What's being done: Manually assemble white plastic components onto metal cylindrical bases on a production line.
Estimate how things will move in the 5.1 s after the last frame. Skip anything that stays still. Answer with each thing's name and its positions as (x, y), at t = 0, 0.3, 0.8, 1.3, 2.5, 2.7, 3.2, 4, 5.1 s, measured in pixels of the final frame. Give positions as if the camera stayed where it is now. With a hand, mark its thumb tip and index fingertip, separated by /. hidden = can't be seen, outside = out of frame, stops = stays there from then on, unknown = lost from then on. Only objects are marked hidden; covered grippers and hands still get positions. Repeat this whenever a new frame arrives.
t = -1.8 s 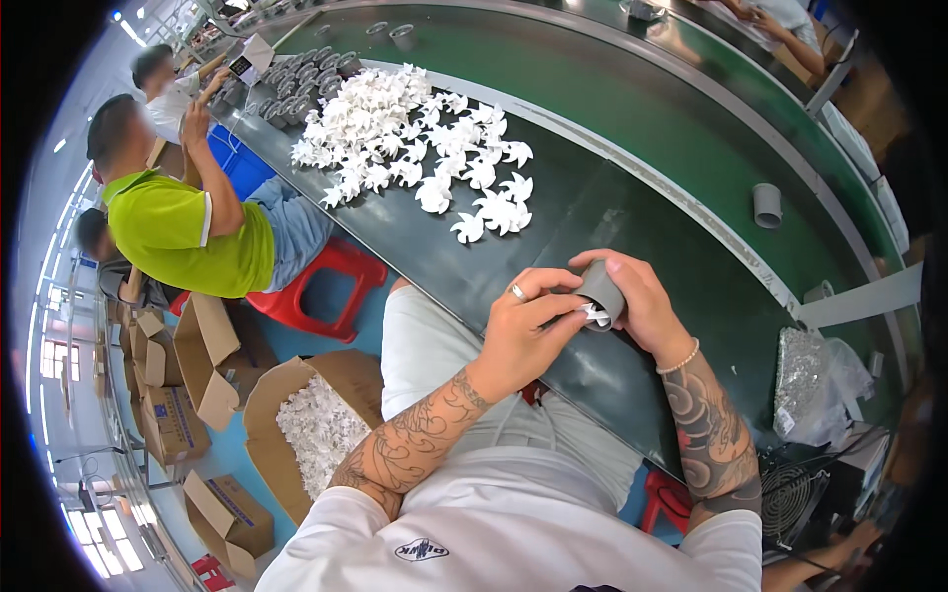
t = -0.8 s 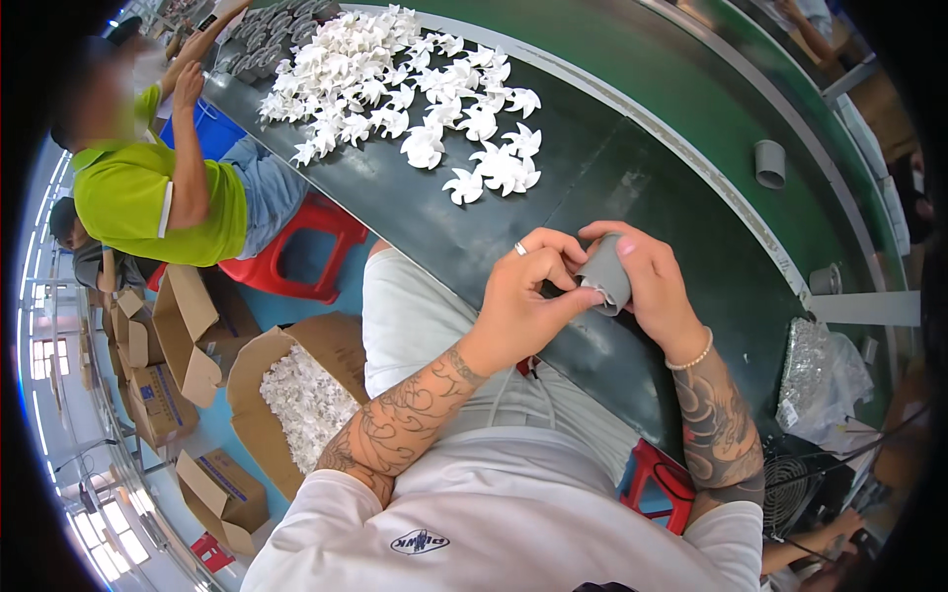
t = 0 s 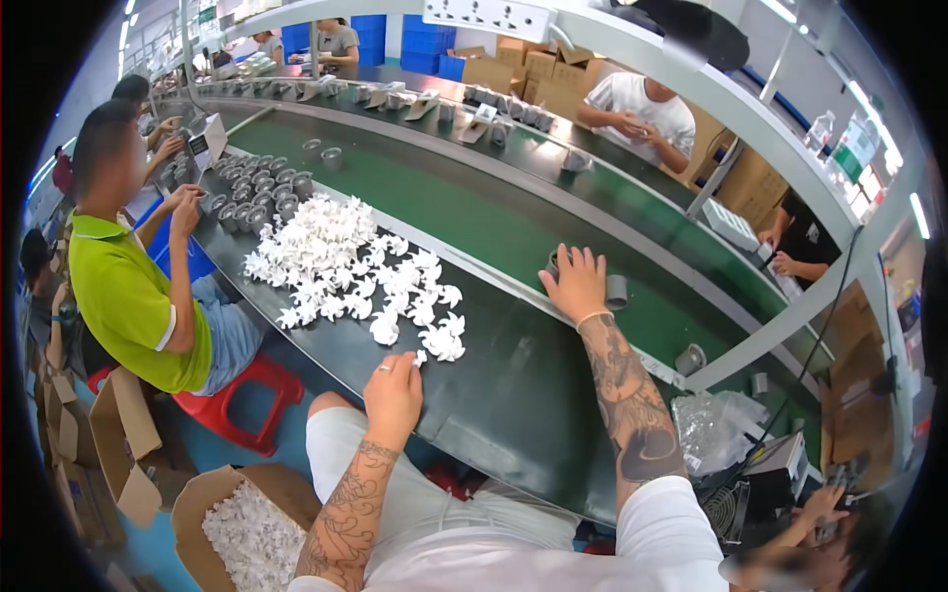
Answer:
gray cylindrical housing: (555, 266) (482, 247) stops
gray cylindrical housing: (615, 292) (610, 289) (506, 380) (503, 389) (572, 309) (476, 245) stops
gray cylindrical housing: (690, 358) (690, 358) (690, 358) (690, 358) (690, 358) (690, 358) (557, 363) (524, 386) (508, 392)
white plastic fan impeller: (419, 357) (421, 358) (503, 403) (502, 411) hidden hidden hidden hidden hidden
white plastic fan impeller: hidden hidden hidden hidden hidden (438, 341) (464, 360) (481, 385) (506, 407)
white plastic fan impeller: hidden hidden hidden hidden hidden (451, 354) (485, 404) (485, 404) hidden
left hand: (417, 367)/(414, 356) (420, 367)/(419, 356) (498, 410)/(501, 400) (496, 418)/(497, 407) (455, 367)/(439, 345) (444, 362)/(437, 350) (459, 374)/(453, 373) (483, 392)/(488, 378) (498, 409)/(495, 402)
right hand: (550, 271)/(565, 244) (603, 290)/(617, 281) (531, 364)/(500, 367) (518, 374)/(486, 387) (570, 321)/(587, 289) (603, 303)/(627, 274) (585, 343)/(560, 338) (543, 358)/(509, 362) (527, 368)/(498, 366)

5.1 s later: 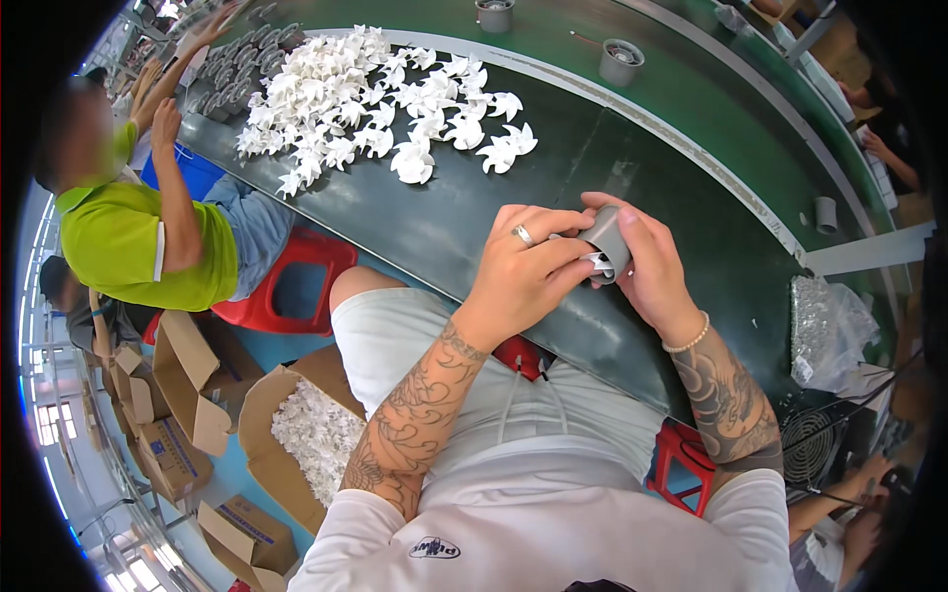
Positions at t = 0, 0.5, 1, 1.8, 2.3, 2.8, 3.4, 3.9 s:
gray cylindrical housing: (606, 244) (602, 248) (592, 251) (721, 104) stops
gray cylindrical housing: (825, 215) (825, 215) (825, 215) (761, 194) (716, 183) (615, 215) (593, 236) (584, 240)
white plastic fan impeller: hidden hidden hidden (550, 256) (527, 238) (597, 259) (589, 262) (588, 264)
left hand: (585, 265)/(581, 255) (585, 265)/(563, 255) (586, 267)/(559, 251) (551, 261)/(543, 245) (536, 257)/(516, 234) (586, 269)/(592, 247) (575, 264)/(573, 254) (580, 267)/(576, 257)
right hand: (628, 206)/(583, 200) (623, 208)/(579, 211) (612, 211)/(575, 214) (767, 120)/(790, 104) (738, 165)/(723, 156) (640, 186)/(600, 185) (614, 200)/(581, 203) (616, 202)/(579, 205)

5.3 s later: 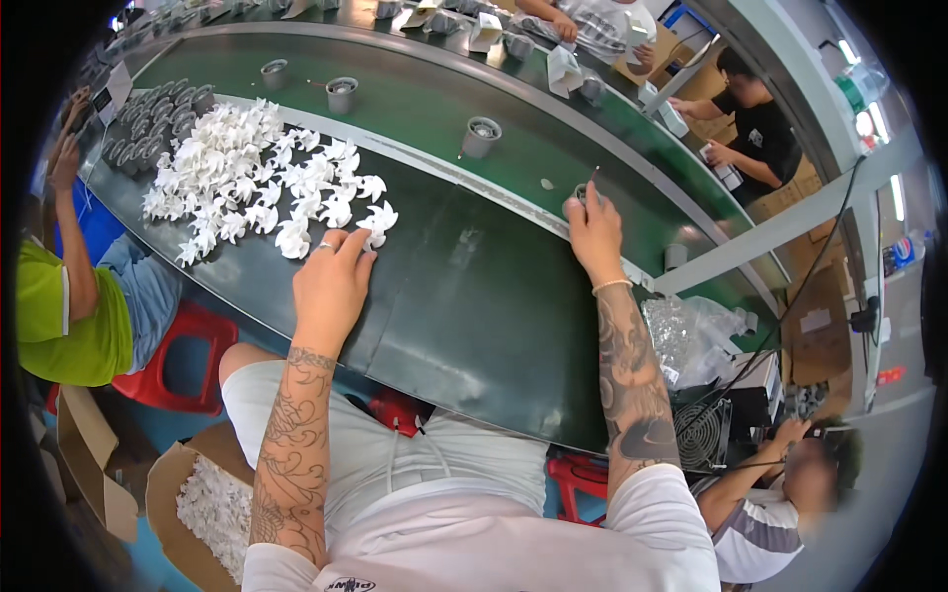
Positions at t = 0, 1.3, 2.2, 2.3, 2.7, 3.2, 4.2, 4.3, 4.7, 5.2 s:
gray cylindrical housing: (579, 203) (393, 115) stops
gray cylindrical housing: (675, 256) (508, 265) (494, 265) (491, 250) (489, 285) (474, 293) (472, 289) (474, 293) (481, 281) (495, 275)
white plastic fan impeller: (370, 237) (380, 261) (389, 266) (383, 255) (402, 275) (464, 314) (458, 310) (462, 319) (462, 309) (466, 298)
left hand: (373, 256)/(367, 235) (373, 275)/(368, 265) (381, 278)/(386, 257) (375, 271)/(379, 252) (396, 286)/(400, 269) (449, 318)/(452, 304) (448, 312)/(430, 304) (451, 318)/(438, 298) (454, 317)/(450, 278) (405, 250)/(408, 224)
right hand: (573, 205)/(591, 183) (482, 284)/(507, 232) (469, 295)/(477, 240) (468, 285)/(476, 228) (485, 281)/(465, 254) (484, 268)/(442, 270) (486, 274)/(445, 269) (490, 271)/(447, 270) (490, 268)/(450, 267) (508, 265)/(466, 257)

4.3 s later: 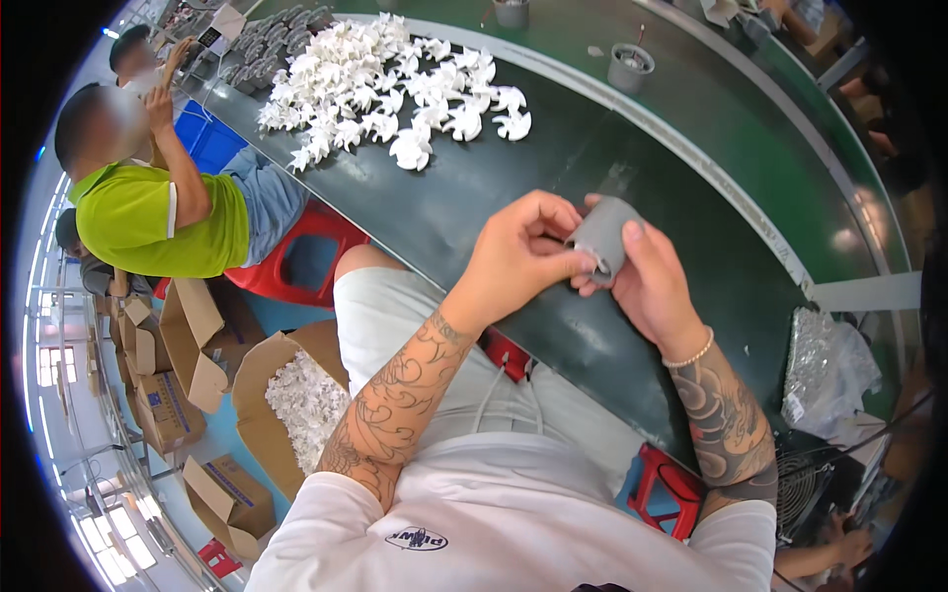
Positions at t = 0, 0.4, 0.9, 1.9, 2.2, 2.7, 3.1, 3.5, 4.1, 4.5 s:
gray cylindrical housing: (603, 238) (614, 222) (636, 220) (783, 137) stops
gray cylindrical housing: hidden hidden hidden (847, 268) (847, 268) (847, 268) (788, 245) (623, 207) (623, 189) (619, 185)
white plastic fan impeller: (595, 263) (598, 252) (605, 240) hidden hidden hidden hidden hidden hidden hidden
white plastic fan impeller: (512, 124) (512, 124) (523, 119) (542, 154) (525, 138) (544, 138) (540, 141) (608, 222) (609, 221) (605, 214)
left hand: (583, 260)/(573, 233) (587, 259)/(592, 212) (543, 170)/(550, 141) (539, 162)/(539, 143) (523, 143)/(524, 115) (543, 145)/(542, 131) (543, 149)/(539, 134) (600, 227)/(613, 213) (596, 224)/(597, 207) (596, 216)/(568, 205)
right hand: (638, 214)/(590, 202) (640, 211)/(594, 199) (662, 212)/(614, 191) (786, 198)/(812, 192) (790, 194)/(807, 187) (802, 207)/(815, 191) (803, 198)/(815, 201) (666, 194)/(635, 184) (653, 190)/(614, 171) (652, 186)/(614, 169)

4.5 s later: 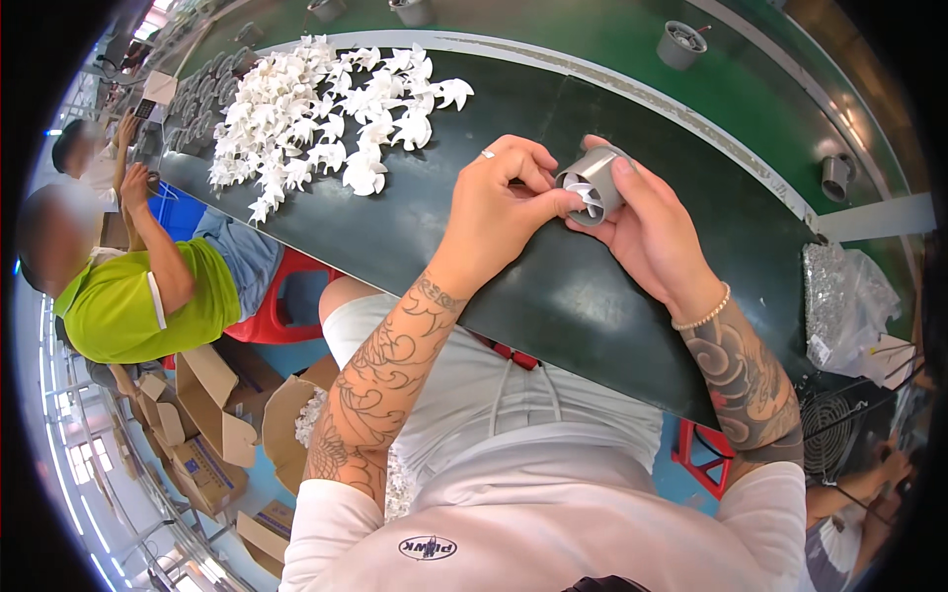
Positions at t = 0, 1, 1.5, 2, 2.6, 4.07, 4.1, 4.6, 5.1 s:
gray cylindrical housing: (594, 185) (530, 10) stops
gray cylindrical housing: (835, 176) (752, 158) (688, 152) (597, 174) (586, 171) (692, 65) stops
gray cylindrical housing: hidden hidden (845, 130) (845, 130) (845, 130) hidden hidden (765, 69) (566, 172)
white plastic fan impeller: hidden hidden (498, 131) (521, 151) (578, 193) hidden hidden hidden hidden
white plastic fan impeller: hidden hidden (440, 141) (440, 141) (440, 141) hidden hidden (535, 126) (590, 182)
left hand: (575, 199)/(542, 195) (456, 140)/(440, 131) (501, 149)/(497, 121) (521, 160)/(520, 135) (566, 200)/(569, 183) (488, 158)/(479, 134) (490, 158)/(484, 135) (531, 136)/(529, 113) (575, 187)/(579, 171)
right hand: (627, 156)/(582, 144) (780, 88)/(801, 83) (712, 125)/(693, 126) (622, 134)/(594, 147) (611, 130)/(575, 146) (725, 52)/(738, 24) (738, 47)/(754, 20) (772, 57)/(769, 62) (626, 114)/(579, 138)

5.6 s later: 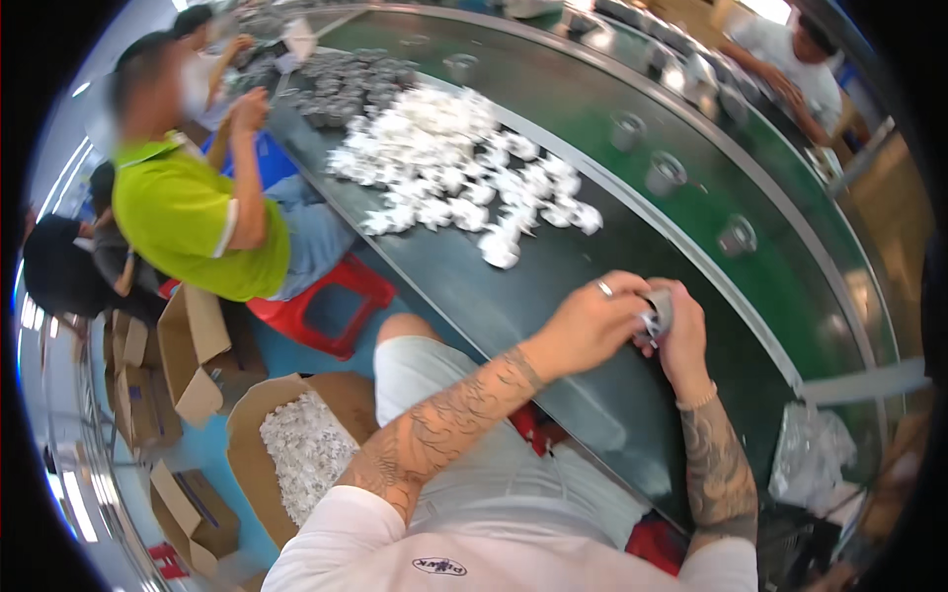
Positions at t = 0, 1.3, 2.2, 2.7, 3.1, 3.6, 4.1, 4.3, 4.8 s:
white plastic fan impeller: (649, 321) (644, 330) (645, 329) (642, 327) (631, 327) (641, 335) stops
left hand: (639, 325)/(644, 312) (633, 328)/(630, 321) (633, 326)/(630, 321) (633, 327)/(624, 320) (627, 325)/(604, 314) (636, 332)/(640, 299) stops

